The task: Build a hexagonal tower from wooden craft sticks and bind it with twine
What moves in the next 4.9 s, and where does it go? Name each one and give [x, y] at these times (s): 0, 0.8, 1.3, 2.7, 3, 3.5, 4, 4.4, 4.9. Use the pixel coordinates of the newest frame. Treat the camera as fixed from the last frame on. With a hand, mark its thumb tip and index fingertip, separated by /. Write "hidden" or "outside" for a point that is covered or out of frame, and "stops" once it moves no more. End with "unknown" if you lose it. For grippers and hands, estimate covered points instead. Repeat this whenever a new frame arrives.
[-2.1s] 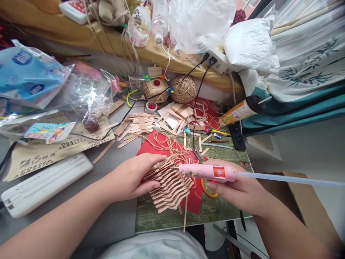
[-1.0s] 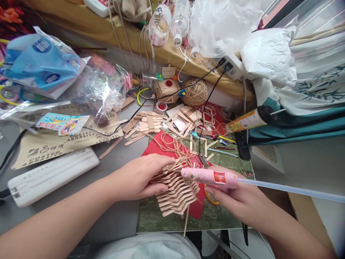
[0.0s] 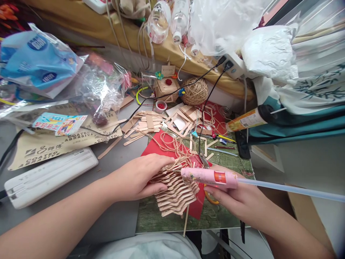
pink hot glue gun: [210, 178] [210, 178] [214, 178] [243, 172] [239, 171] stops
right hand: [206, 187]/[197, 181] [205, 186]/[202, 190] [208, 188]/[201, 184] [238, 179]/[244, 175] [223, 196]/[228, 194] [185, 189]/[188, 165] [184, 187]/[188, 165] stops

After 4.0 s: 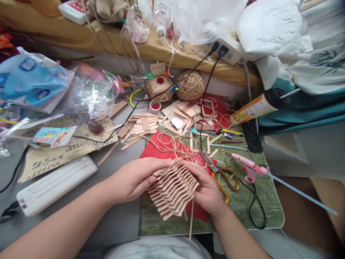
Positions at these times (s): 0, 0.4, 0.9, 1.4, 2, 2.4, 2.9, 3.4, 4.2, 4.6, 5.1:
wooden craft stick tower: [172, 189] [172, 189] [172, 189] [172, 189] [170, 188] [172, 183] [168, 169] [171, 172] [170, 173] [170, 172] [172, 174]
left hand: [156, 179]/[171, 165] [158, 186]/[170, 165] [159, 186]/[170, 164] [158, 185]/[168, 162] [159, 219]/[167, 164] [160, 211]/[164, 157] [157, 196]/[152, 141] [150, 173]/[157, 161] [150, 173]/[157, 164] [153, 175]/[158, 166] [150, 174]/[160, 159]
right hand: [183, 189]/[185, 165] [182, 188]/[184, 166] [181, 189]/[185, 166] [177, 213]/[183, 169] [175, 209]/[182, 169] [177, 201]/[186, 167] [176, 171]/[183, 149] [188, 164]/[183, 150] [187, 166]/[182, 152] [186, 166]/[183, 152] [187, 171]/[185, 151]

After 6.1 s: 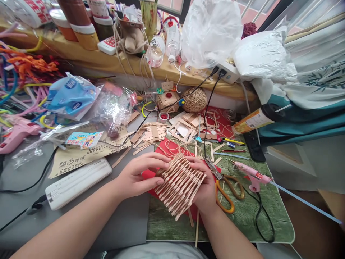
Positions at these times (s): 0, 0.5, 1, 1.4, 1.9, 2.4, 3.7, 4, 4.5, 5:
wooden craft stick tower: [180, 185] [180, 185] [180, 186] [179, 185] [179, 184] [183, 187] [180, 184] [179, 184] [179, 182] [178, 172]
left hand: [163, 181]/[169, 169] [162, 182]/[167, 177] [162, 183]/[168, 178] [162, 182]/[166, 176] [163, 181]/[166, 177] [162, 185]/[168, 167] [161, 176]/[170, 164] [160, 174]/[170, 164] [161, 178]/[168, 160] [172, 199]/[173, 155]
right hand: [187, 200]/[191, 167] [188, 204]/[192, 170] [188, 202]/[191, 169] [183, 200]/[190, 167] [186, 203]/[190, 167] [190, 205]/[195, 169] [184, 199]/[194, 170] [183, 200]/[193, 169] [179, 205]/[192, 168] [184, 185]/[195, 159]

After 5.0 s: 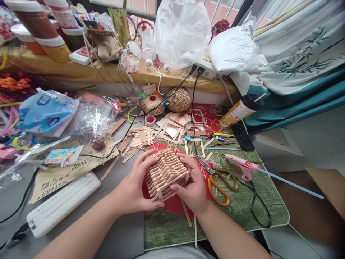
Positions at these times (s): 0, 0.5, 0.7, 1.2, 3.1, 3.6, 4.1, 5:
wooden craft stick tower: [166, 175] [158, 168] [163, 164] [166, 163] hidden [150, 196] [164, 195] [162, 185]
loose length of jute twine: [164, 146] [164, 146] [164, 146] [164, 146] [164, 146] [170, 155] [167, 155] [186, 167]
left hand: [163, 204]/[159, 158] [136, 174]/[148, 148] [149, 188]/[147, 146] [150, 169]/[150, 149] unknown
right hand: [172, 188]/[181, 160] [179, 183]/[182, 157] [179, 178]/[185, 156] [174, 180]/[179, 157] [180, 170]/[181, 155] [176, 165]/[172, 162] [179, 165]/[173, 158] [188, 166]/[181, 156]

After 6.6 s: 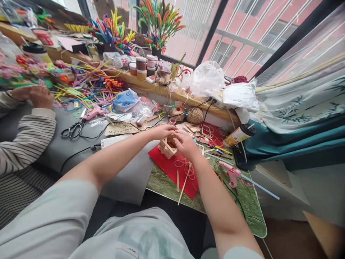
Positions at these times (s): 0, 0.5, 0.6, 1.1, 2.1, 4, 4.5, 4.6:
loose length of jute twine: [185, 166] [185, 166] [185, 166] [185, 166] [193, 154] hidden [198, 147] [199, 145]
left hand: [175, 133]/[178, 131] [173, 133]/[175, 133] [173, 133]/[175, 133] [171, 131]/[174, 131] [170, 132]/[172, 132] [173, 133]/[172, 132] [169, 126]/[168, 126] [168, 126]/[168, 127]
right hand: [175, 139]/[172, 133] [172, 139]/[168, 135] [172, 139]/[168, 135] [178, 134]/[175, 130] [195, 148]/[193, 148] unknown

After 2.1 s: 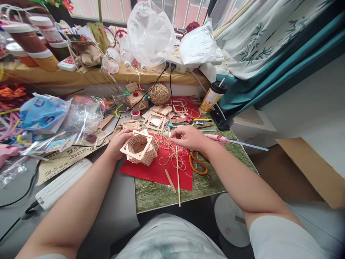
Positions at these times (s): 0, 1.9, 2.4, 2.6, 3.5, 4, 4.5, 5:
wooden craft stick tower: [141, 147] [145, 148] [146, 149] [146, 149] [137, 144] [135, 141] stops
loose length of jute twine: [171, 152] hidden [170, 151] [170, 153] hidden [146, 155] [159, 151] [161, 154]
left hand: [134, 134]/[138, 131] [138, 135]/[138, 133] [126, 129]/[126, 129] [123, 132]/[125, 133] [131, 152]/[136, 152] [144, 151]/[139, 150] [142, 154]/[135, 151] [142, 154]/[137, 151]

